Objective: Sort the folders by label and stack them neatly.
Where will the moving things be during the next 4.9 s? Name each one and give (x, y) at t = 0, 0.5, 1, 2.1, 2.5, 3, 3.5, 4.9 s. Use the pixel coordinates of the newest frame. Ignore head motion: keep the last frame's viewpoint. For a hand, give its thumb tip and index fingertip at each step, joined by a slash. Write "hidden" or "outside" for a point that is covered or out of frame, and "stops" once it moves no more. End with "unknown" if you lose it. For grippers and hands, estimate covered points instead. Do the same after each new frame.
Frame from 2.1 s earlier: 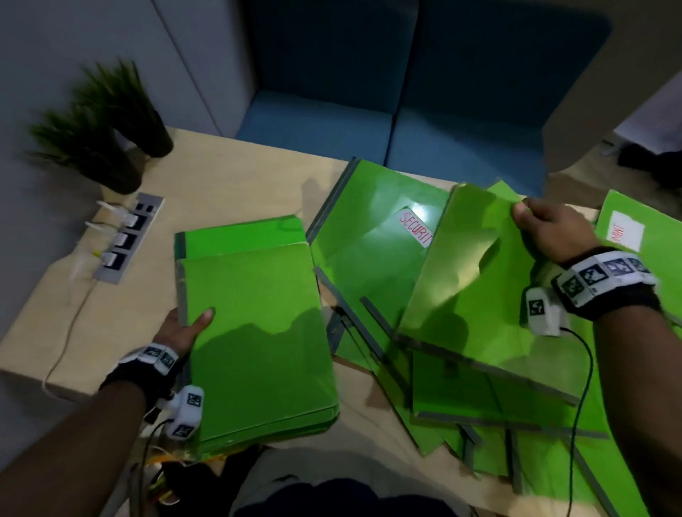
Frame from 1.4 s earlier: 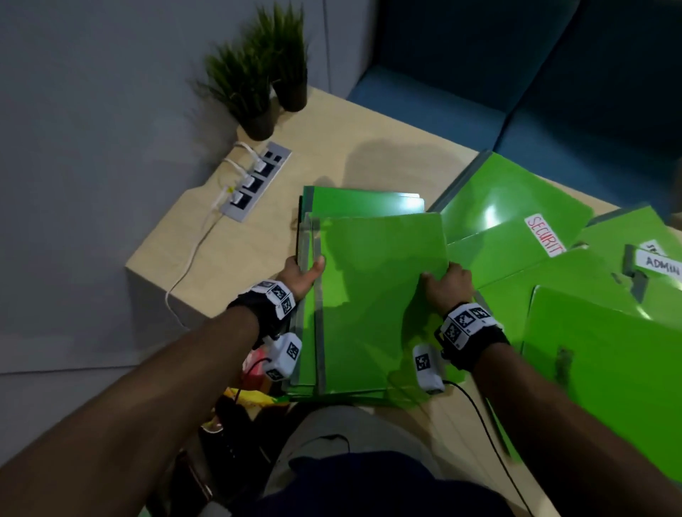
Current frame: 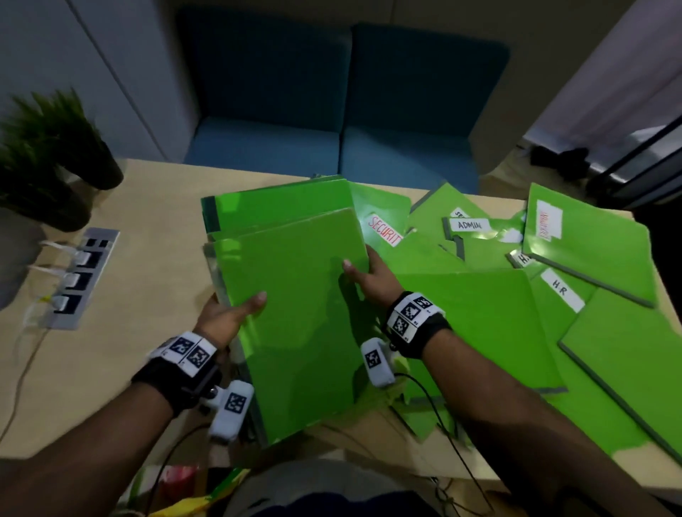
stack of green folders: (296, 311) (300, 312) (285, 334) (289, 333) (270, 345) (299, 336) (306, 342) (237, 367)
plain green folder: (300, 325) (304, 322) (289, 342) hidden hidden hidden hidden hidden
green folder with small scribble: (490, 330) (466, 337) (432, 323) (302, 328) (273, 348) (301, 337) (308, 340) (243, 371)
green folder labelled SECURITY: (394, 250) (394, 250) (394, 250) (394, 250) (394, 250) (394, 250) (394, 250) (379, 281)
left hand: (264, 291)/(251, 285) (271, 288)/(254, 283) (247, 307)/(228, 326) (242, 308)/(203, 322) (245, 332)/(232, 326) (261, 330)/(235, 301) (255, 264)/(251, 271) (186, 315)/(159, 339)
right hand: (337, 259)/(355, 246) (455, 320)/(472, 275) (448, 295)/(482, 276) (338, 307)/(359, 291) (319, 310)/(343, 302) (328, 250)/(331, 249) (331, 258)/(336, 264) (414, 273)/(437, 252)

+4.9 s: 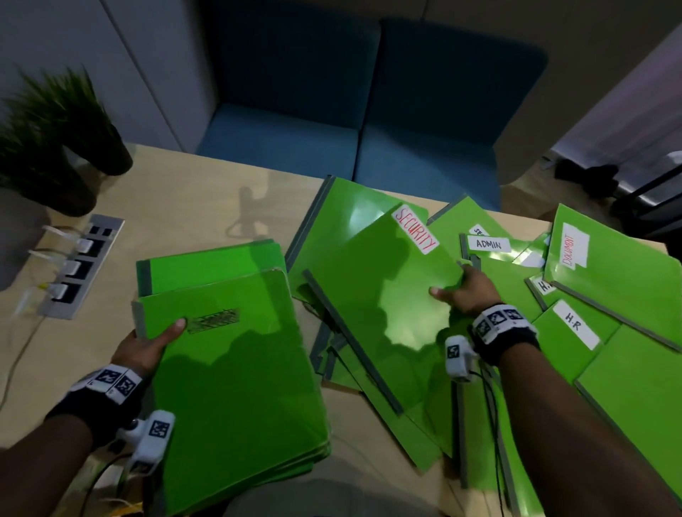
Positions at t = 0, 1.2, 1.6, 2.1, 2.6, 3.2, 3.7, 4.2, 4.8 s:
stack of green folders: (232, 373) (237, 373) (248, 366) (248, 365) (249, 370) (239, 371) (246, 315) (313, 247) (433, 333)
green folder labelled SECURITY: (389, 304) (330, 141) (211, 344) (189, 374) (198, 388) (239, 398) (275, 355) (373, 294) (525, 371)
plain green folder: (639, 394) (639, 394) (639, 394) (639, 394) (639, 394) (639, 394) (639, 394) (639, 394) outside
left hand: (184, 317)/(155, 337) (185, 316)/(166, 335) (155, 312)/(164, 326) (172, 303)/(175, 315) (168, 291)/(189, 312) (192, 319)/(176, 323) (191, 244)/(192, 238) (255, 177)/(259, 177) (412, 270)/(383, 284)
right hand: (426, 292)/(452, 271) (414, 146)/(432, 128) (305, 314)/(311, 289) (277, 299)/(280, 252) (267, 300)/(282, 270) (493, 336)/(518, 333) (496, 347)/(519, 334) (496, 357)/(518, 335) (577, 403)/(592, 390)

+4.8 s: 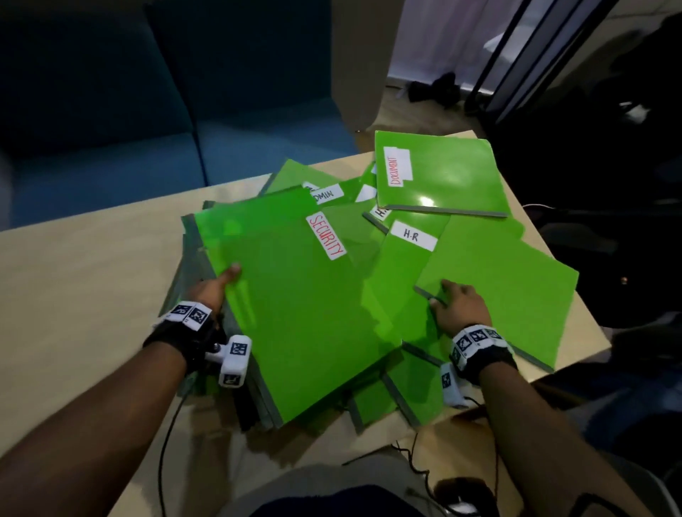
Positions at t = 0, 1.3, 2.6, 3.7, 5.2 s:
stack of green folders: (293, 304) (293, 310) (293, 313) (282, 328) (223, 380)
plain green folder: (501, 288) (474, 243) (300, 321) (291, 338) hidden
green folder labelled H.R: (405, 277) (449, 157) hidden hidden hidden
green folder with blacked-out blocks: hidden (428, 355) (428, 355) (416, 321) (244, 353)
left hand: (232, 258)/(230, 281) (240, 272)/(229, 287) (226, 270)/(219, 289) (226, 294)/(218, 296) (122, 331)/(146, 352)
right hand: (432, 301)/(445, 283) (501, 185)/(504, 191) (281, 252)/(291, 227) (410, 272)/(438, 252) (268, 266)/(292, 262)

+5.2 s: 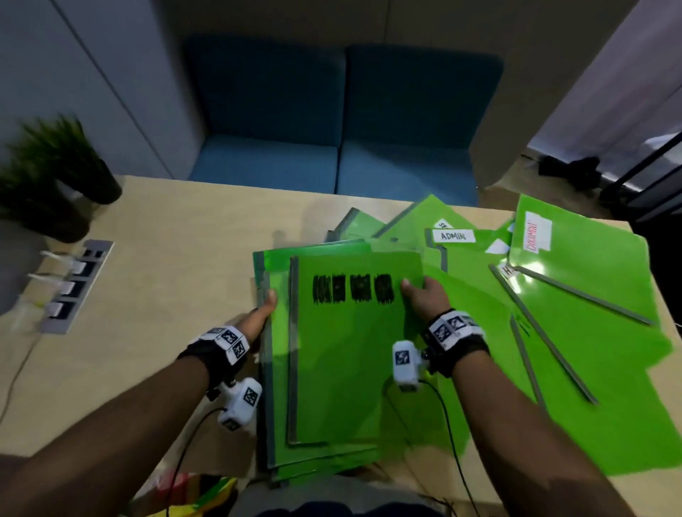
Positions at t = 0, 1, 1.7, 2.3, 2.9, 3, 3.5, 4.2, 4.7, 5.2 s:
stack of green folders: (325, 362) (338, 359) (315, 348) (291, 372) (297, 355) (302, 353) (299, 355) (252, 357) (255, 361) (261, 361)
green folder with blacked-out blocks: (357, 346) (349, 374) (323, 365) (297, 393) hidden hidden hidden hidden hidden hidden
green folder with torn label: hidden (439, 343) (430, 321) (382, 272) (302, 362) (306, 363) (303, 365) (257, 369) (260, 373) (267, 371)
plain green folder: hidden hidden hidden hidden (392, 284) (392, 284) (392, 284) (378, 309) (376, 301) (357, 257)
left hand: (275, 287)/(270, 312) (301, 317)/(269, 310) (271, 315)/(248, 294) (255, 310)/(226, 309) (253, 323)/(224, 317) (255, 329)/(225, 318) (255, 314)/(226, 312) (204, 323)/(194, 315) (205, 328)/(192, 325) (205, 328)/(184, 329)
right hand: (399, 280)/(416, 285) (454, 293)/(497, 277) (479, 292)/(496, 304) (430, 211)/(442, 217) (338, 305)/(354, 281) (336, 297)/(350, 281) (325, 286)/(359, 273) (401, 322)/(437, 321) (431, 290)/(444, 279) (425, 227)/(430, 207)

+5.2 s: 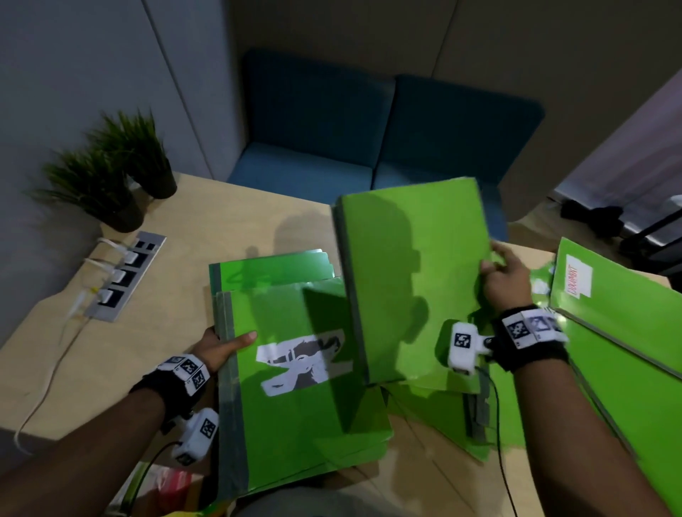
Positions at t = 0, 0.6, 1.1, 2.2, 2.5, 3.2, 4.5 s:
plain green folder: (418, 282) (300, 378) (303, 383) stops
green folder labelled I.T: hidden (419, 312) (419, 313) (417, 319) (416, 296) (436, 337) (438, 326)
left hand: (252, 333)/(224, 331) (245, 321)/(230, 330) (252, 336)/(226, 326) stops
right hand: (485, 261)/(489, 242) (356, 342)/(366, 336) (429, 331)/(477, 326) (451, 335)/(478, 336) (464, 311)/(480, 304) (467, 350)/(500, 352) (482, 318)/(504, 319)

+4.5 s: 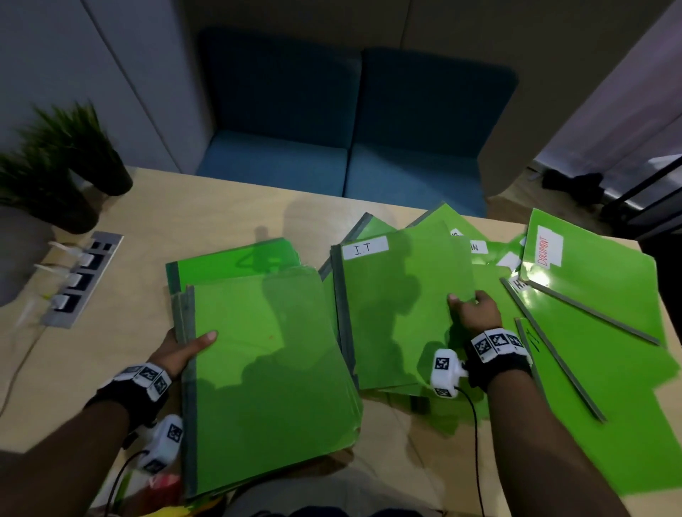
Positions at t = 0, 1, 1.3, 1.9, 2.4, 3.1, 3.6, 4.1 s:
stack of green folders: (266, 368) (258, 363) (262, 362) (267, 363) (269, 368) (270, 371) (269, 382) (263, 376)
green folder labelled I.T: (407, 307) (262, 355) (261, 365) (267, 374) (272, 379) (274, 377) (271, 387) hidden
green folder labelled H.R: (484, 328) (484, 328) (484, 328) (484, 328) (421, 347) (424, 333) (375, 245) (278, 344)
left hand: (217, 331)/(187, 326) (188, 323)/(188, 323) (218, 342)/(189, 323) (215, 328)/(190, 320) (215, 336)/(189, 325) (213, 335)/(189, 325) (216, 335)/(189, 327) (198, 333)/(192, 332)
right hand: (450, 296)/(473, 295) (316, 318)/(330, 319) (294, 272)/(316, 245) (318, 267)/(328, 248) (387, 318)/(399, 295) (446, 309)/(491, 302) (423, 221)/(449, 214) (320, 309)/(333, 301)

